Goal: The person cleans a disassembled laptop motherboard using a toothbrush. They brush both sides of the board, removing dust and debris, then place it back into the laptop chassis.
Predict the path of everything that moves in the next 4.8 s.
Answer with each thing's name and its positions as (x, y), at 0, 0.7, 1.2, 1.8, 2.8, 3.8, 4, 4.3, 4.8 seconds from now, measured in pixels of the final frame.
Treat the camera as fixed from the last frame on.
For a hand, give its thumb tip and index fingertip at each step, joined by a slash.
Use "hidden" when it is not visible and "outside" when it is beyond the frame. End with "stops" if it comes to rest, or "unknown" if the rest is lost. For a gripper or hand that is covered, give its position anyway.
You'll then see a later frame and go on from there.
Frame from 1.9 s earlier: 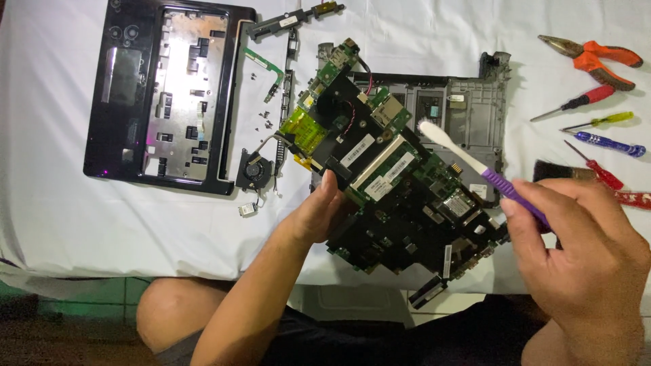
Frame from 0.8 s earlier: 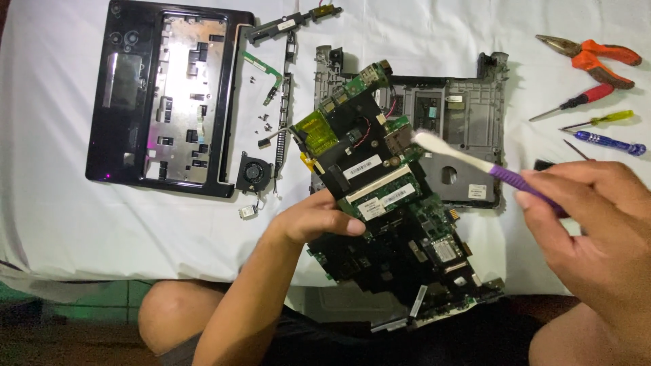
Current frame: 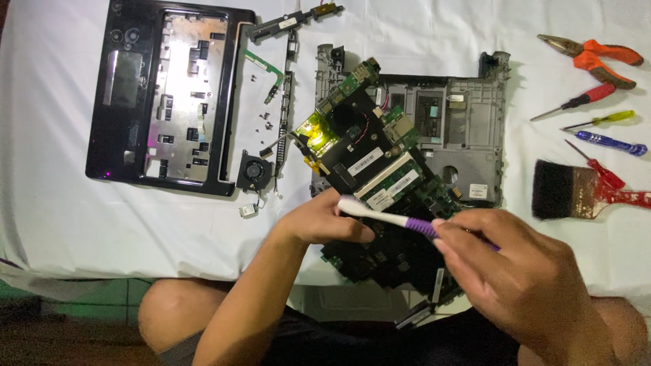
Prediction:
laptop motherboard: (384, 193) (394, 209) (397, 224) (393, 216) (387, 212) (384, 194) (380, 186) (378, 184) (384, 184)
purple and white toothbrush: (415, 224) (428, 211) (422, 193) (475, 175) (469, 199) (490, 173) (475, 181) (429, 206) (398, 177)
left hand: (366, 236)/(340, 231) (363, 235)/(389, 207) (369, 256)/(389, 242) (373, 243)/(365, 242) (376, 236)/(387, 231) (372, 219)/(319, 221) (370, 216)/(321, 219) (381, 203)/(346, 211) (392, 203)/(358, 215)
right hand: (443, 241)/(436, 230) (461, 225)/(457, 214) (455, 206)/(453, 200) (501, 188)/(503, 178) (501, 219)/(499, 203) (516, 187)/(520, 177) (499, 198)/(503, 186) (457, 222)/(456, 206) (437, 199)/(425, 180)

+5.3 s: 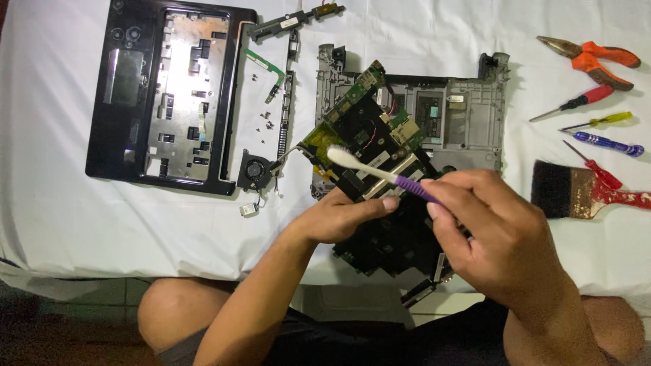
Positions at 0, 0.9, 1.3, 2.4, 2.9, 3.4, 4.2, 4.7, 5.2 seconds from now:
laptop motherboard: (389, 185) (399, 201) (399, 209) (395, 186) (393, 158) (410, 172) (411, 174) (407, 173) (377, 101)
purple and white toothbrush: (399, 181) (415, 189) (464, 148) (466, 170) (452, 175) (404, 142) (400, 142) (387, 146) (413, 168)
left hand: (393, 207)/(355, 219) (397, 222)/(411, 215) (396, 225)/(410, 218) (396, 214)/(413, 199) (377, 178)/(386, 172) (402, 176)/(407, 187) (403, 179)/(404, 192) (398, 176)/(402, 191) (376, 119)/(383, 160)
right hand: (435, 203)/(426, 183) (455, 205)/(441, 190) (500, 172)/(492, 152) (501, 190)/(495, 172) (484, 196)/(480, 180) (435, 170)/(430, 147) (433, 167)/(424, 146) (423, 169)/(411, 149) (463, 188)/(450, 169)

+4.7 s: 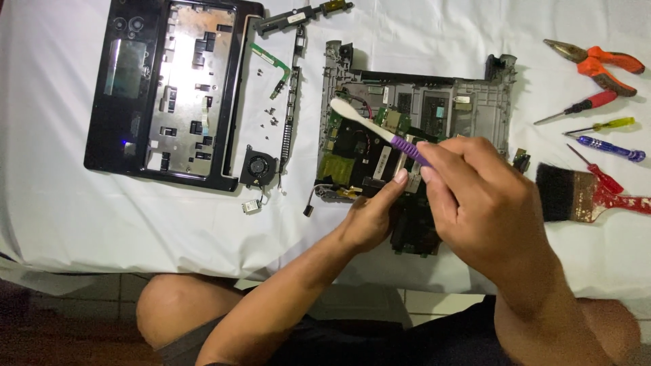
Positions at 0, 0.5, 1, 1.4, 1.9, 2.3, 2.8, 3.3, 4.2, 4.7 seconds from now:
laptop motherboard: (412, 171) (386, 98) (396, 52) (455, 37) (406, 64) (395, 76) (376, 95) (364, 103) (358, 97) (297, 51)
purple and white toothbrush: (397, 142) (426, 164) (520, 194) (539, 211) (557, 158) (509, 180) (526, 148) (540, 131) (465, 196) (505, 192)
left hand: (404, 173)/(406, 189) (386, 114)/(389, 158) (387, 69)/outside (397, 90)/outside (333, 107)/(371, 43) (339, 104)/(370, 48) (323, 126)/(357, 70) (300, 133)/(347, 76) (317, 105)/(337, 67) (294, 76)/(292, 15)
right hand: (432, 166)/(420, 145) (475, 184)/(463, 165) (554, 207)/(570, 197) (571, 240)/(557, 208) (588, 192)/(584, 170) (546, 200)/(543, 184) (560, 171)/(552, 157) (562, 160)/(565, 143) (500, 213)/(491, 197) (538, 206)/(534, 197)

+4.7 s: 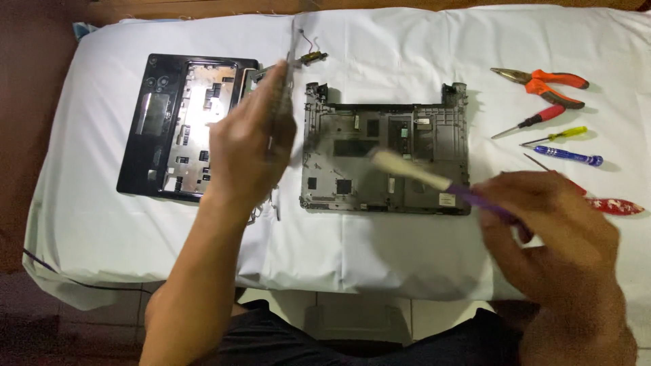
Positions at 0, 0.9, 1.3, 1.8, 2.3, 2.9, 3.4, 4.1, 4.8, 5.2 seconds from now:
laptop motherboard: (285, 91) (281, 133) (274, 127) (267, 125) (275, 146) (309, 143) (331, 137) (347, 135) (408, 82) (391, 103)
purple and white toothbrush: (453, 188) (460, 161) (455, 172) (516, 147) (491, 150) stops
left hand: (286, 110)/(278, 67) (235, 139)/(237, 129) (226, 133)/(229, 123) (223, 135)/(222, 124) (234, 141)/(241, 136) (272, 135)/(285, 139) (293, 133)/(300, 129) (258, 126)/(299, 109) (279, 98)/(270, 76) (276, 98)/(294, 96)
right hand: (487, 200)/(479, 192) (499, 183)/(488, 165) (492, 188)/(481, 175) (544, 174)/(541, 150) (505, 174)/(508, 165) (433, 165)/(428, 148) (441, 147)/(456, 113) (447, 153)/(430, 146) (481, 132)/(500, 163) (471, 135)/(477, 150)

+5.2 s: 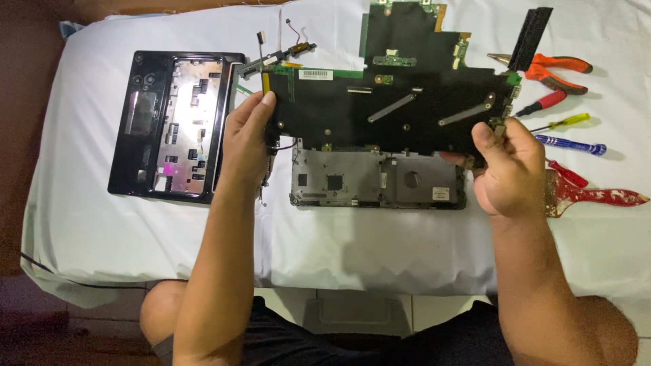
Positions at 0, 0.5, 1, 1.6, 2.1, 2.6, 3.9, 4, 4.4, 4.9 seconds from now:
laptop motherboard: (392, 97) (417, 117) (389, 222) (349, 154) (332, 105) (339, 111) (363, 144) (365, 144) (372, 144) (371, 143)
left hand: (270, 95)/(290, 92) (329, 89)/(310, 47) (374, 203)/(361, 194) (302, 129)/(267, 143) (294, 139)/(291, 131) (310, 152)/(294, 146) (330, 181)/(315, 180) (333, 182)/(317, 187) (341, 184)/(330, 178) (340, 182)/(325, 173)
right hand: (478, 128)/(484, 143) (511, 133)/(506, 125) (465, 184)/(475, 192) (563, 106)/(534, 108) (540, 104)/(515, 116) (449, 147)/(453, 131) (466, 109)/(469, 107) (463, 107)/(469, 101) (460, 104)/(464, 96) (464, 96)/(465, 91)

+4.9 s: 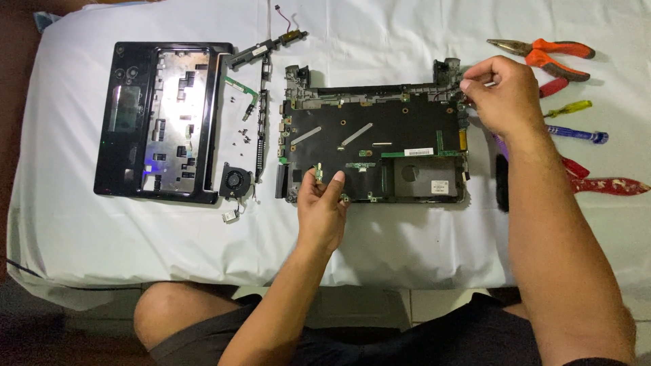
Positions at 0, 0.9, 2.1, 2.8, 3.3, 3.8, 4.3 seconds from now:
right hand: (464, 84)/(465, 79) (463, 76)/(464, 72) (459, 76)/(461, 76) (457, 73)/(464, 76) (455, 120)/(471, 111) (459, 127)/(475, 108) (462, 126)/(468, 110)

